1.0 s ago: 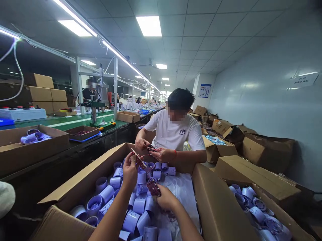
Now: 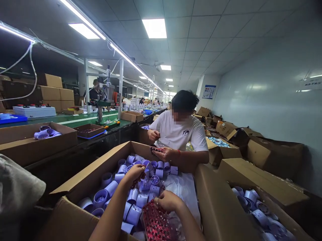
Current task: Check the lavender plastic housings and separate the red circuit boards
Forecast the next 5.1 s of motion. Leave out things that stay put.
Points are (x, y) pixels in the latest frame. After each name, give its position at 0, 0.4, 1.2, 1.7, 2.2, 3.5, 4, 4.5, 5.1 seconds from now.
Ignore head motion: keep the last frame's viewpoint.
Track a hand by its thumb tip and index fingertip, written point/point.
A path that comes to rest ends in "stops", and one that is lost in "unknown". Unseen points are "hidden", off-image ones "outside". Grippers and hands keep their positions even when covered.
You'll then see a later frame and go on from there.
large red circuit board panel: (155, 221) (159, 211) stops
narrow red circuit board strip: (138, 178) (146, 178) (144, 179) (144, 180) (145, 180) (148, 177) (148, 180) stops
left hand: (148, 169)/(146, 171) (153, 172)/(151, 175) (152, 172)/(150, 174) (152, 172)/(149, 176) (152, 173)/(151, 174) (154, 181)/(153, 170) (153, 183)/(154, 173) (151, 187)/(153, 174) (153, 185)/(152, 173)
right hand: (154, 200)/(159, 207) (154, 189)/(151, 187) (155, 190)/(155, 188) (153, 188)/(155, 186) (154, 186)/(154, 186) (155, 186)/(153, 184) (154, 185)/(152, 183) (155, 185)/(152, 184) (155, 188)/(152, 188)

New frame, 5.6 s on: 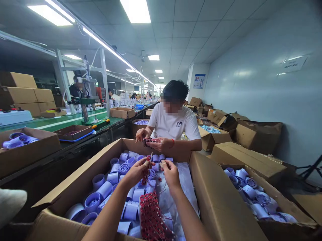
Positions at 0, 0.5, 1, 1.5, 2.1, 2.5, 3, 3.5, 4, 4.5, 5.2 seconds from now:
narrow red circuit board strip: (147, 169) (151, 176) (153, 174) (154, 176) (152, 181) (152, 179) (154, 177) (155, 175) (153, 171) (157, 169) (156, 170)
left hand: (152, 161)/(152, 160) (159, 168)/(160, 169) (159, 169)/(160, 173) (158, 167)/(160, 168) (158, 170)/(158, 177) (156, 166)/(159, 167) (158, 171)/(160, 165) (159, 170)/(161, 172) (156, 165)/(158, 162) (160, 171)/(161, 172) (157, 172)/(161, 168)
right hand: (163, 162)/(159, 163) (158, 167)/(154, 168) (160, 168)/(160, 171) (157, 169)/(155, 173) (158, 172)/(159, 175) (156, 170)/(155, 174) (157, 176)/(158, 178) (158, 174)/(158, 177) (155, 173)/(153, 178) (158, 174)/(157, 177) (156, 176)/(155, 180)

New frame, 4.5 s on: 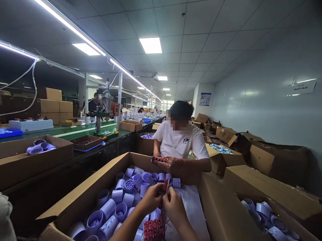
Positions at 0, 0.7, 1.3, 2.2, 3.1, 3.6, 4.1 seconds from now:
narrow red circuit board strip: (165, 189) (163, 190) (160, 185) (155, 177) (161, 187) (161, 194) (162, 190)
thin pale board edge rail: (168, 184) (168, 184) (164, 179) (155, 172) (164, 181) (164, 187) (165, 185)
left hand: (168, 192)/(169, 193) (165, 193)/(169, 188) (164, 189)/(164, 184) (159, 178)/(155, 174) (165, 190)/(164, 186) (160, 197)/(163, 195) (168, 194)/(167, 192)
right hand: (166, 196)/(165, 199) (163, 198)/(162, 202) (161, 194)/(159, 201) (173, 182)/(169, 191) (162, 188)/(160, 195) (162, 198)/(161, 204) (162, 193)/(165, 202)

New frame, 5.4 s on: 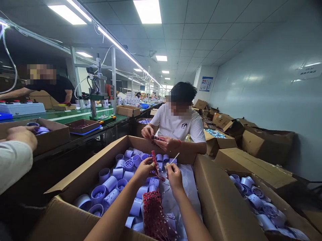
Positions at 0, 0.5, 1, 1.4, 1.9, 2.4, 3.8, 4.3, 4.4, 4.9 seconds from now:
narrow red circuit board strip: (155, 165) (158, 163) (162, 166) (169, 175) (181, 180) (182, 180) (172, 166) (170, 168) (170, 167) (169, 165)
thin pale board edge rail: (173, 160) hidden hidden hidden hidden hidden hidden (197, 203) (219, 211) hidden
white liner sheet: (188, 185) (188, 185) (188, 185) (188, 185) (188, 185) (188, 185) (182, 188) stops
left hand: (159, 162)/(157, 160) (162, 168)/(158, 158) (166, 172)/(163, 164) (172, 182)/(170, 175) (183, 188)/(183, 182) (183, 188)/(184, 181) (176, 172)/(174, 166) (174, 173)/(172, 168) (175, 173)/(172, 168) (173, 171)/(171, 168)
right hand: (168, 164)/(168, 171) (241, 216)/(240, 216) outside (192, 212)/(188, 217) outside/(196, 237) outside (198, 240)/(189, 234) (203, 204)/(199, 206) (235, 219)/(231, 217) (237, 211)/(231, 207)

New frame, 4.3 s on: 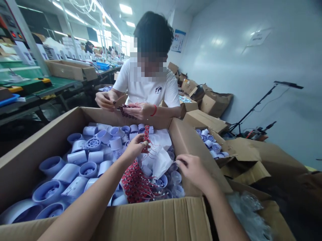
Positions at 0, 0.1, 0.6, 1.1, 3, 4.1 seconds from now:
narrow red circuit board strip: (146, 138) (146, 137) (145, 136) (136, 135) (146, 139) (142, 145)
thin pale board edge rail: (174, 162) (193, 163) hidden hidden hidden hidden
left hand: (151, 142)/(148, 138) (152, 142)/(148, 137) (150, 141)/(147, 138) (144, 138)/(138, 136) (151, 146)/(149, 143) (148, 147)/(144, 147)
right hand: (180, 161)/(175, 163) (205, 165)/(200, 164) (207, 160)/(202, 157) (144, 139)/(140, 140) (253, 189)/(254, 184) (139, 132)/(138, 135)

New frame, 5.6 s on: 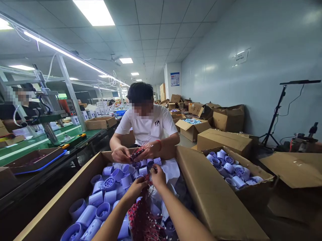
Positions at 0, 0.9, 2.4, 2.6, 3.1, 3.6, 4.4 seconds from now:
left hand: (153, 180)/(149, 183) (148, 172)/(151, 180) (150, 180)/(148, 180) (150, 180)/(147, 182) (143, 171)/(141, 172) (150, 171)/(144, 161) (140, 166)/(136, 161)
right hand: (152, 168)/(150, 165) (147, 170)/(144, 171) (141, 177)/(137, 176) (142, 176)/(138, 174) (158, 161)/(155, 164) (154, 166)/(151, 170) (139, 212)/(140, 206)

